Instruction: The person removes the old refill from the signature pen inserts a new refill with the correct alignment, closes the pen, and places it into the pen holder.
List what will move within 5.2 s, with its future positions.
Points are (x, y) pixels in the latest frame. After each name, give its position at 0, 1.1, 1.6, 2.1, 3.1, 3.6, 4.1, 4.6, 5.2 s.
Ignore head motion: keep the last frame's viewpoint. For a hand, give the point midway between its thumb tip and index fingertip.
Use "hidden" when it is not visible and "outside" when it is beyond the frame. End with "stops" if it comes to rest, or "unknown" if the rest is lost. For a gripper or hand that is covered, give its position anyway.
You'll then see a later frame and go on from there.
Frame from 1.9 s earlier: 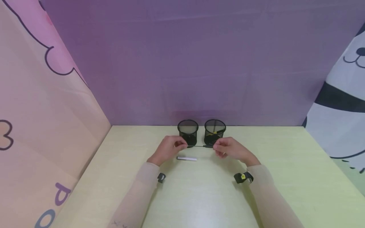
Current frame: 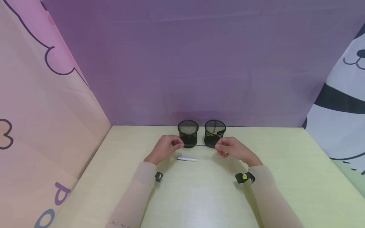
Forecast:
thin pen refill: (194, 145) (192, 145) (192, 147) (190, 149) (188, 154) stops
left hand: (184, 145) (182, 145) (182, 146) (181, 148) (178, 153) (177, 152) (179, 139) (184, 129) (183, 128)

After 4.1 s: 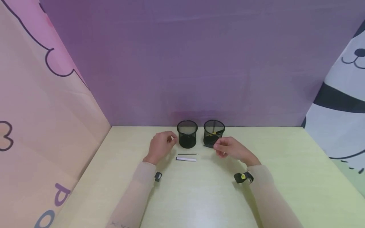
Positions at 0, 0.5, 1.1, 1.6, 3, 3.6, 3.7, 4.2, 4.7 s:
thin pen refill: hidden hidden hidden hidden (187, 127) (188, 139) (188, 141) stops
left hand: (178, 139) (183, 129) (182, 128) (181, 127) (176, 128) (178, 140) (178, 141) stops

